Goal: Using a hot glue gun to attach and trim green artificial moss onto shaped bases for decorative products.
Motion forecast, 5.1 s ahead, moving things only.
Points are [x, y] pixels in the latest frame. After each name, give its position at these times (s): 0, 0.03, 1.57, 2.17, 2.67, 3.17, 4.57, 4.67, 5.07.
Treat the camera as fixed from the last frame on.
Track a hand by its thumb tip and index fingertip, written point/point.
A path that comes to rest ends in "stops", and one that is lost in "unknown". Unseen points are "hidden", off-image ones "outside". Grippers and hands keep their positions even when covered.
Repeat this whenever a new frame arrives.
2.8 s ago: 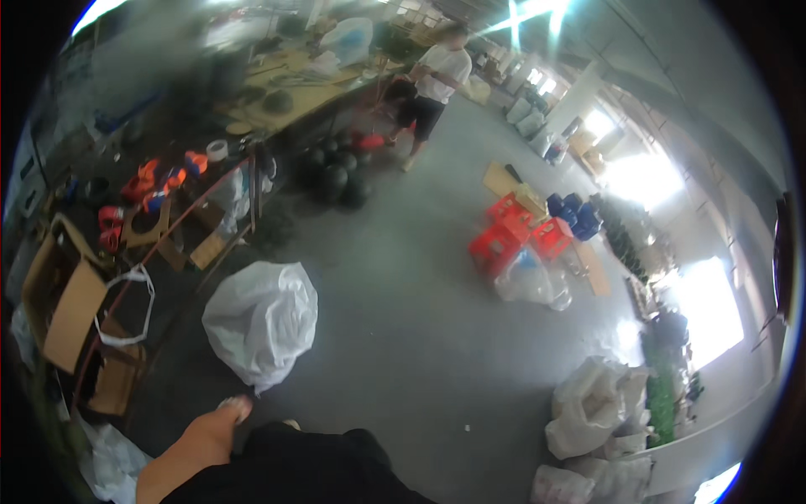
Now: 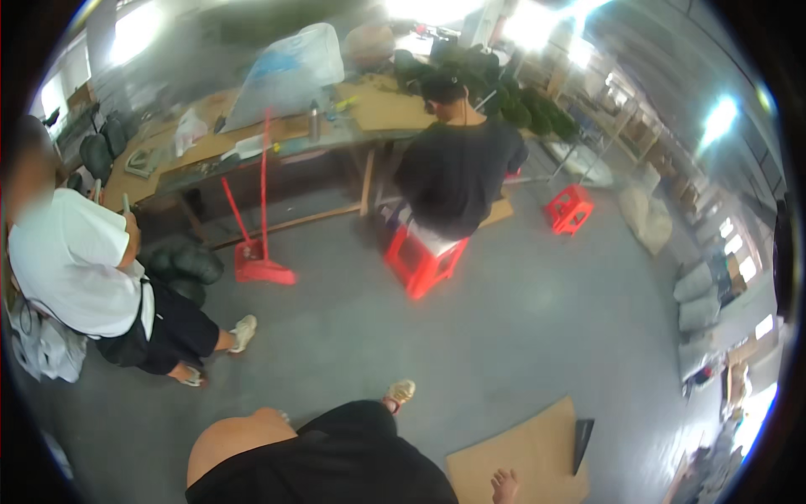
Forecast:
red plastic stool: [569, 209] [569, 209] [569, 209] [569, 209] [569, 209] [569, 209] [546, 190] [544, 189] [550, 182]
left hand: [343, 405]/[341, 394] [351, 396]/[348, 385] [546, 238]/[544, 238] [553, 278]/[548, 281] [535, 220]/[532, 223] [530, 190]/[528, 194] [540, 164]/[539, 171] [546, 171]/[542, 177] [552, 171]/[545, 174]
right hand: [463, 493]/[464, 489] [477, 481]/[476, 477] [612, 258]/[609, 263] [593, 227]/[591, 230] [587, 217]/[584, 219] [640, 215]/[636, 219] [568, 190]/[569, 192] [571, 185]/[572, 188] [565, 167]/[565, 171]

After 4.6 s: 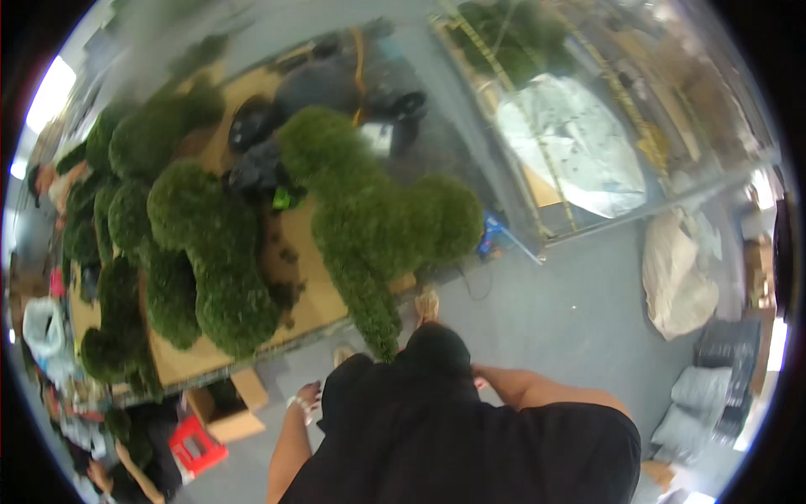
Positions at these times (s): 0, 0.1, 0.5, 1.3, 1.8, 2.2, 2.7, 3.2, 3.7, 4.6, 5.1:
black plastic bag: [258, 170] [258, 170] [258, 170] [258, 170] [258, 170] [258, 170] [258, 170] [258, 170] [283, 200] [322, 285] [314, 283]
left hand: [320, 382]/[322, 388] [340, 392]/[337, 395] [365, 389]/[349, 388] [350, 365]/[338, 357] [366, 346]/[363, 341] [363, 337]/[360, 330] [306, 220]/[294, 211] [310, 193]/[309, 187] [260, 199]/[264, 189] [310, 302]/[303, 286] [299, 295]/[298, 288]
right hand: [457, 373]/[460, 376] [469, 365]/[471, 369] [471, 312]/[476, 308] [464, 327]/[465, 318] [466, 335]/[473, 318] [483, 332]/[491, 318] [475, 314]/[482, 301] [474, 310]/[481, 300] [474, 312]/[481, 301] [481, 310]/[489, 300] [480, 310]/[487, 301]

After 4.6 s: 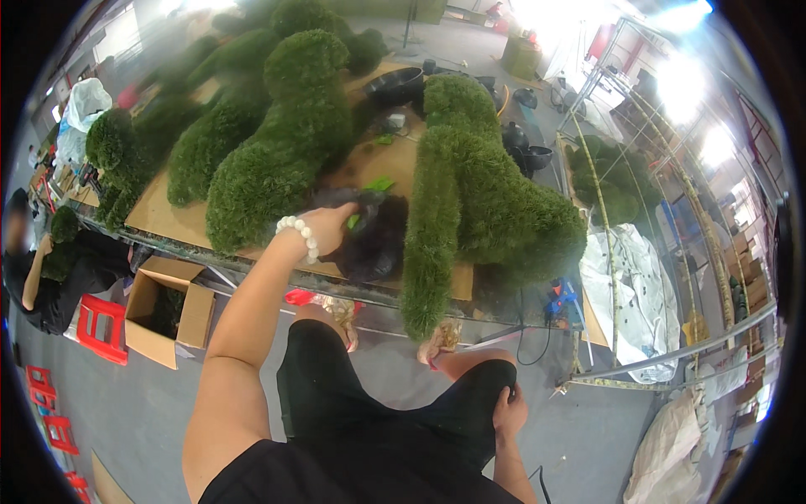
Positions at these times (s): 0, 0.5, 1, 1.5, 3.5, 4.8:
black plastic bag: [368, 237] [362, 227] [343, 215] [361, 178] [405, 119] [408, 111]
small bright green packet: [354, 218] [354, 218] [354, 218] [354, 218] [354, 218] [391, 193]
left hand: [345, 237]/[349, 220] [341, 220]/[345, 215] [319, 202]/[335, 165] [360, 126]/[352, 135] [373, 141]/[373, 138] [377, 198]/[387, 185]

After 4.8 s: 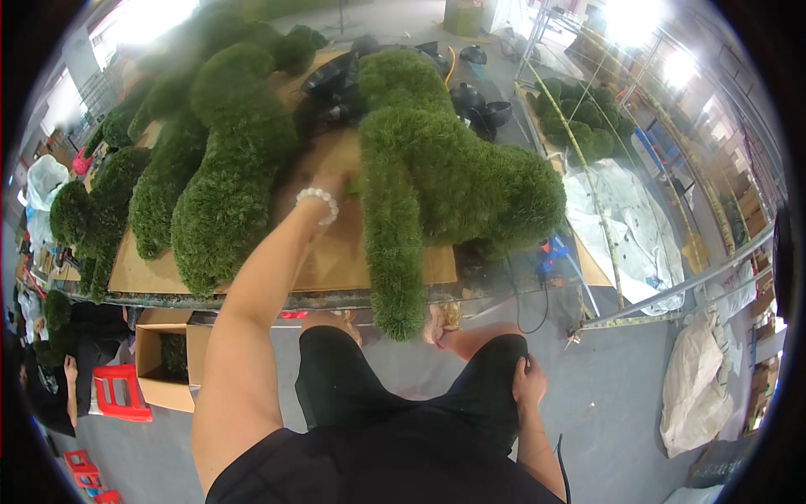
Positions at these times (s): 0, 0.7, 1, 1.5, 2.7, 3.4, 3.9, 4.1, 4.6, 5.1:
black plastic bag: [335, 111] [335, 111] [335, 111] [336, 85] hidden hidden hidden hidden hidden hidden
small bright green packet: [351, 186] [324, 57] [343, 64] [307, 54] [407, 335] [410, 343] [411, 347] [414, 356] [413, 368] [416, 369]
left hand: [339, 196]/[345, 179] [330, 57]/[333, 57] [357, 75]/[357, 83] [325, 58]/[326, 65] [368, 339]/[367, 323] [405, 354]/[411, 340] [410, 353]/[403, 348] [406, 341]/[403, 345] [409, 350]/[403, 353] [408, 345]/[406, 346]
right hand: [522, 360]/[530, 356] [526, 361]/[533, 359] [520, 360]/[530, 357] [514, 357]/[523, 353] [411, 344]/[410, 335] [422, 344]/[420, 340] [414, 347]/[418, 331] [412, 348]/[414, 333] [411, 357]/[412, 330] [418, 352]/[410, 328]

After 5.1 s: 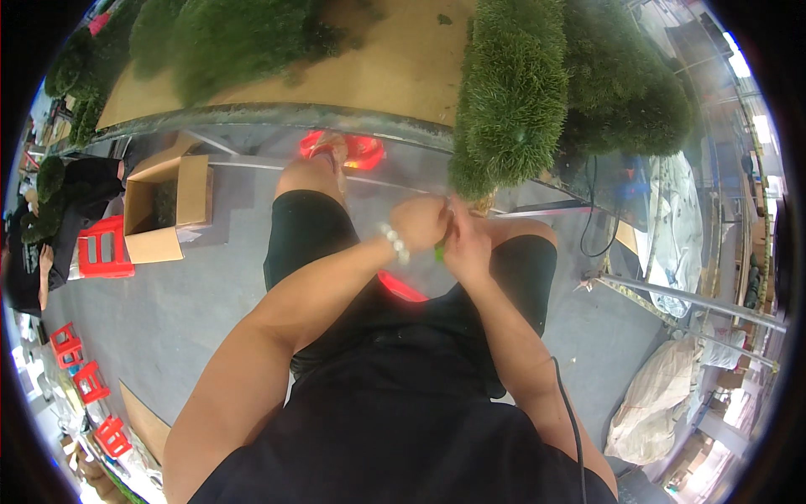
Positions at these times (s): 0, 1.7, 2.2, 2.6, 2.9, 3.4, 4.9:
small bright green packet: [440, 251] [430, 228] [442, 220] [442, 216] [441, 218] [439, 228] [365, 203]
left hand: [444, 217]/[439, 218] [434, 244]/[425, 223] [444, 232]/[420, 217] [438, 226]/[420, 214] [442, 225]/[419, 213] [442, 231]/[417, 215] [363, 177]/[381, 183]
right hand: [452, 230]/[453, 198] [442, 225]/[446, 215] [455, 222]/[467, 199] [458, 222]/[470, 197] [458, 222]/[470, 198] [461, 228]/[471, 204] [505, 351]/[497, 306]

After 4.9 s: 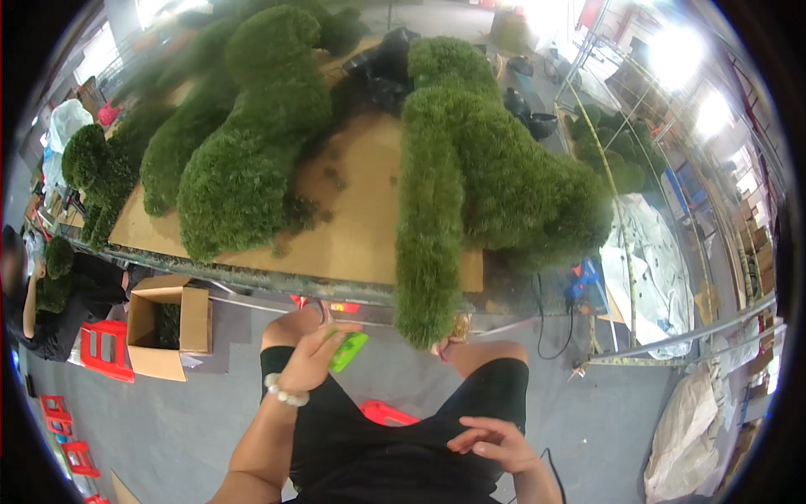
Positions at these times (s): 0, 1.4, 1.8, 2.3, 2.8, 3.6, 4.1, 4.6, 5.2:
small bright green packet: [346, 352] hidden [401, 82] stops
left hand: [341, 333]/[356, 335] [346, 183]/[351, 157] [324, 352]/[310, 325] [322, 342]/[320, 330] [277, 340]/[277, 330] [411, 374]/[412, 365] [408, 350]/[406, 339] [397, 374]/[401, 356] outside
right hand: [475, 454]/[464, 419] [491, 408]/[487, 396] [482, 413]/[482, 400] [452, 397]/[451, 388] [412, 378]/[405, 368] [484, 395]/[474, 379] [478, 391]/[469, 376] [475, 390]/[464, 376] [465, 386]/[453, 374]

